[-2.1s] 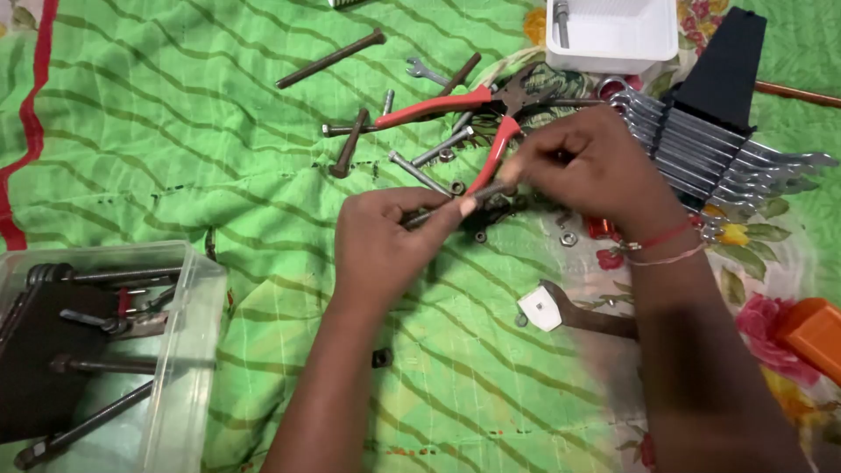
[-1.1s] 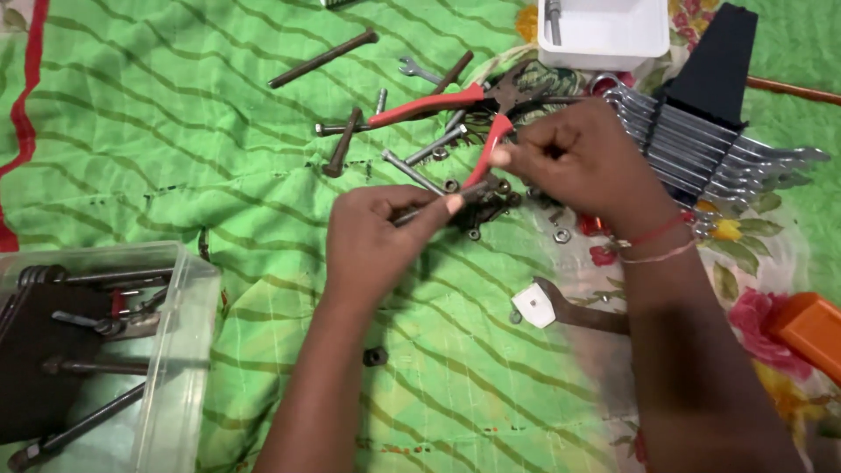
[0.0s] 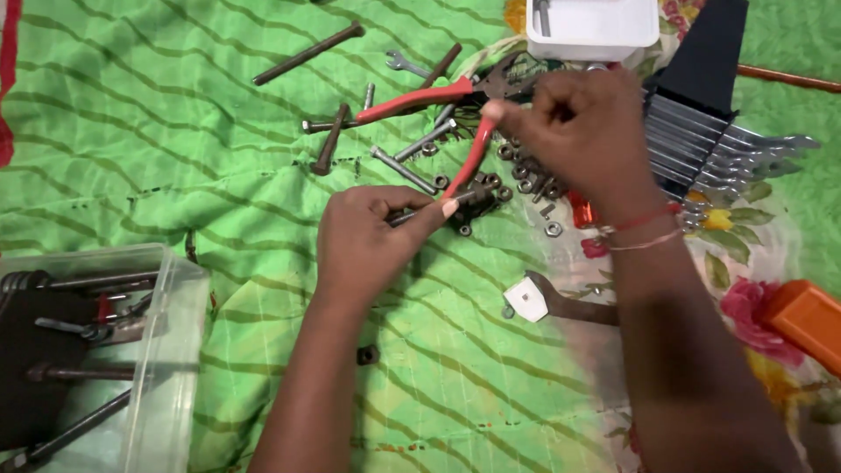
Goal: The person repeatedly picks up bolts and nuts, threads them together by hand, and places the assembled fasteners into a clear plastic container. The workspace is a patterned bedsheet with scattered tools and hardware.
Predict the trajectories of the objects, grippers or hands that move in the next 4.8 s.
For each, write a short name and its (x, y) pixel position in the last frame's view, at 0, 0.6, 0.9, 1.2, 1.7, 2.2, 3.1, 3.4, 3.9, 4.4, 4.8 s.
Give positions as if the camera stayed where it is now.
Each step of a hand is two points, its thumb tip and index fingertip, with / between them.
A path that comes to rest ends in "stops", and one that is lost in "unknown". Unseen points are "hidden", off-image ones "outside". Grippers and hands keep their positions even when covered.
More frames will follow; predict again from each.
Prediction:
long dark bolt: (439, 208) (435, 199) (435, 198) (435, 199) (436, 195) (428, 194) (431, 196) (432, 198) (427, 197) (421, 192) (434, 195)
left hand: (448, 210)/(432, 203) (441, 198)/(428, 196) (441, 201)/(428, 197) (444, 201)/(430, 197) (445, 197)/(430, 196) (441, 195)/(431, 193) (440, 198)/(429, 194) (441, 200)/(431, 193) (436, 199)/(429, 195) (429, 193)/(427, 192) (441, 202)/(429, 195)
right hand: (491, 112)/(552, 138) (501, 189)/(496, 165) (498, 184)/(491, 167) (496, 177)/(502, 162) (497, 176)/(478, 160) (487, 165)/(483, 166) (488, 173)/(479, 169) (478, 156)/(493, 190) (491, 172)/(490, 177) (539, 108)/(503, 158) (453, 194)/(448, 99)

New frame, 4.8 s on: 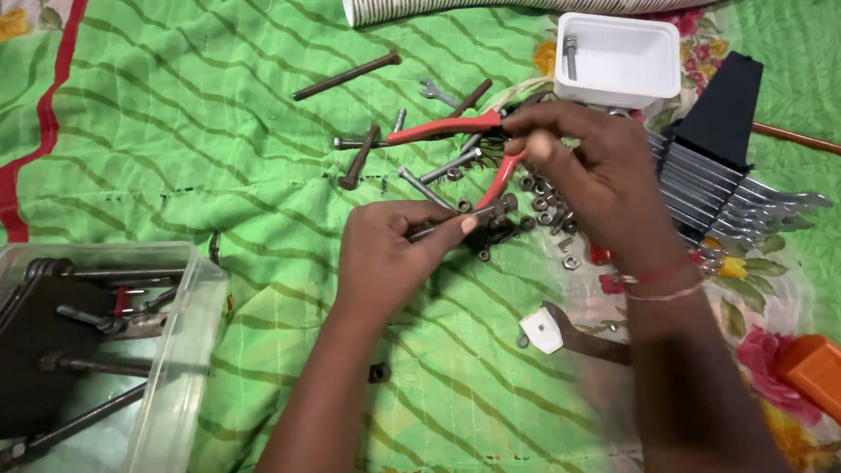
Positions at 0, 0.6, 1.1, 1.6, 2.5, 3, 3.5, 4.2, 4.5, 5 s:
long dark bolt: (460, 219) (457, 224) (452, 223) (456, 230) (448, 230) (454, 222) (446, 259) outside outside outside
silver hex nut: (509, 202) (504, 208) (501, 207) (499, 215) (482, 222) (498, 213) (490, 247) outside outside hidden
left hand: (468, 226)/(455, 219) (463, 230)/(445, 224) (464, 227)/(455, 220) (465, 237)/(448, 224) (453, 230)/(450, 223) (452, 229)/(445, 225) (442, 269)/(438, 270) outside outside outside
right hand: (485, 220)/(488, 130) (514, 183)/(532, 70) (509, 146)/(532, 76) (490, 205)/(501, 93) (467, 228)/(489, 110) (538, 126)/(570, 54) (508, 300)/(507, 269) outside outside outside

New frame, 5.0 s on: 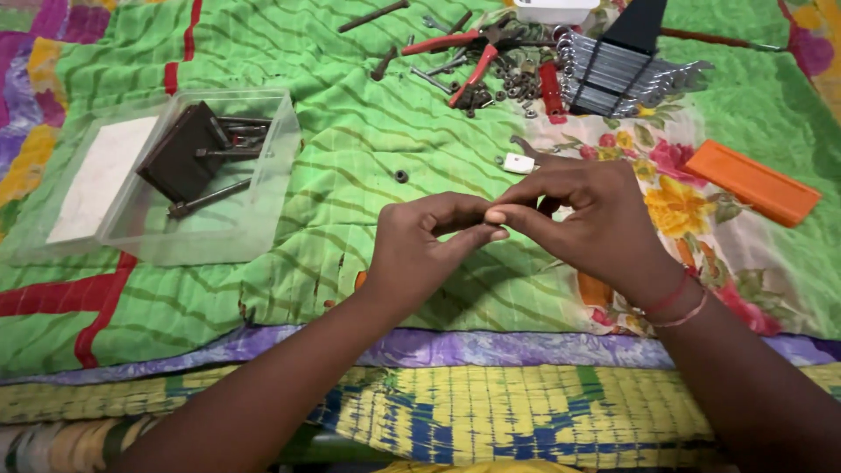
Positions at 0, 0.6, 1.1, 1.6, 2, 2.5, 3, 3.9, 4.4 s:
right hand: (496, 214)/(500, 203) (494, 226)/(499, 211) (494, 232)/(503, 213) (510, 236)/(512, 200) (513, 249)/(499, 210) (494, 248)/(497, 190) (488, 250)/(488, 202) (523, 221)/(487, 229) (483, 236)/(479, 214)

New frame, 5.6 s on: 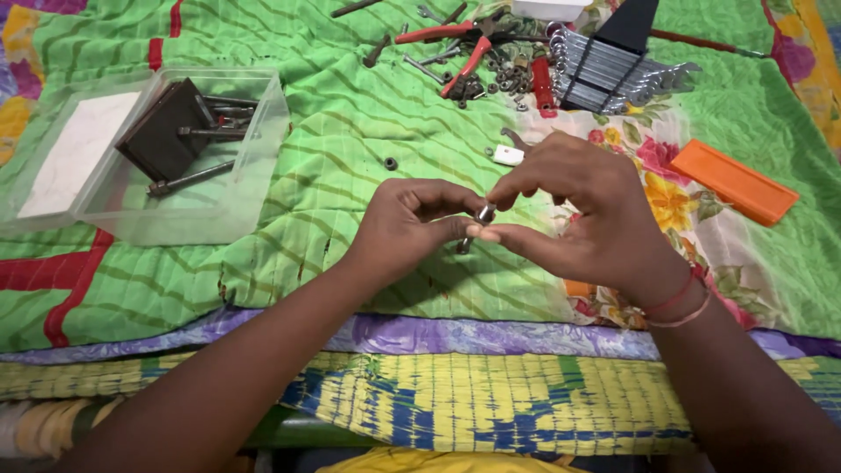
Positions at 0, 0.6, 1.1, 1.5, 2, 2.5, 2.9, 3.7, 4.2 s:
long dark bolt: (473, 230) (469, 228) (469, 223) (480, 222) (475, 219) (472, 217) (470, 206) (469, 190) (469, 187)
silver hex nut: (485, 214) (489, 212) (486, 212) (484, 212) (487, 200) (481, 204) (474, 196) (476, 159) (486, 151)
left hand: (473, 227)/(482, 205) (476, 225)/(486, 205) (478, 224)/(485, 204) (481, 228)/(491, 207) (479, 219)/(486, 203) (471, 220)/(479, 193) (468, 212)/(475, 184) (468, 198)/(474, 176) (472, 184)/(477, 165)
right hand: (494, 231)/(498, 198) (488, 218)/(503, 197) (476, 219)/(487, 203) (513, 217)/(491, 203) (478, 229)/(481, 158) (493, 205)/(477, 176) (483, 209)/(474, 184) (488, 155)/(467, 143) (478, 162)/(484, 147)

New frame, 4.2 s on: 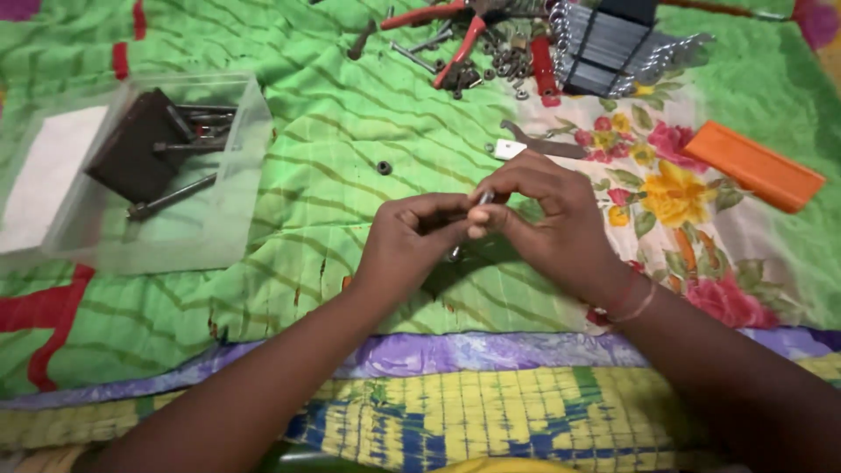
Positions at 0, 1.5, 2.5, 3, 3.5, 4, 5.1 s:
long dark bolt: (469, 229) (470, 205) (472, 216) (475, 209) (472, 222) stops
silver hex nut: (485, 201) hidden (492, 191) (497, 181) (492, 206) (496, 205) hidden
left hand: (472, 226)/(476, 203) (469, 202)/(472, 169) (483, 213)/(490, 195) (483, 211)/(490, 193) (484, 219)/(495, 194) (476, 213)/(489, 204) (477, 215)/(483, 207)
right hand: (477, 213)/(483, 197) (487, 194)/(476, 162) (490, 206)/(495, 183) (484, 201)/(492, 179) (492, 206)/(494, 193) (502, 211)/(506, 181) (498, 219)/(488, 210)

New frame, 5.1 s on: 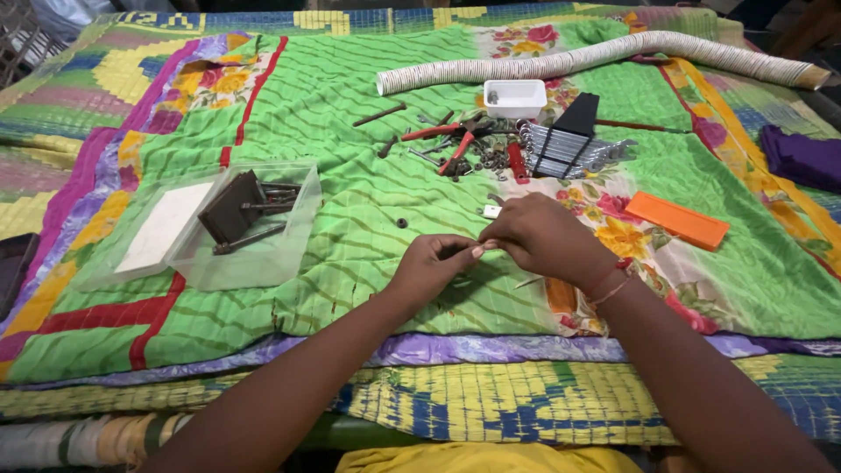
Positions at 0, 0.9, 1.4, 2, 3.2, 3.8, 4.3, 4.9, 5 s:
right hand: (490, 248)/(483, 243) (490, 265)/(491, 251) (498, 256)/(496, 251) (503, 257)/(504, 257) (495, 261)/(493, 255) (509, 259)/(494, 255) (500, 263)/(492, 252) (492, 258)/(487, 252) (497, 256)/(485, 255)

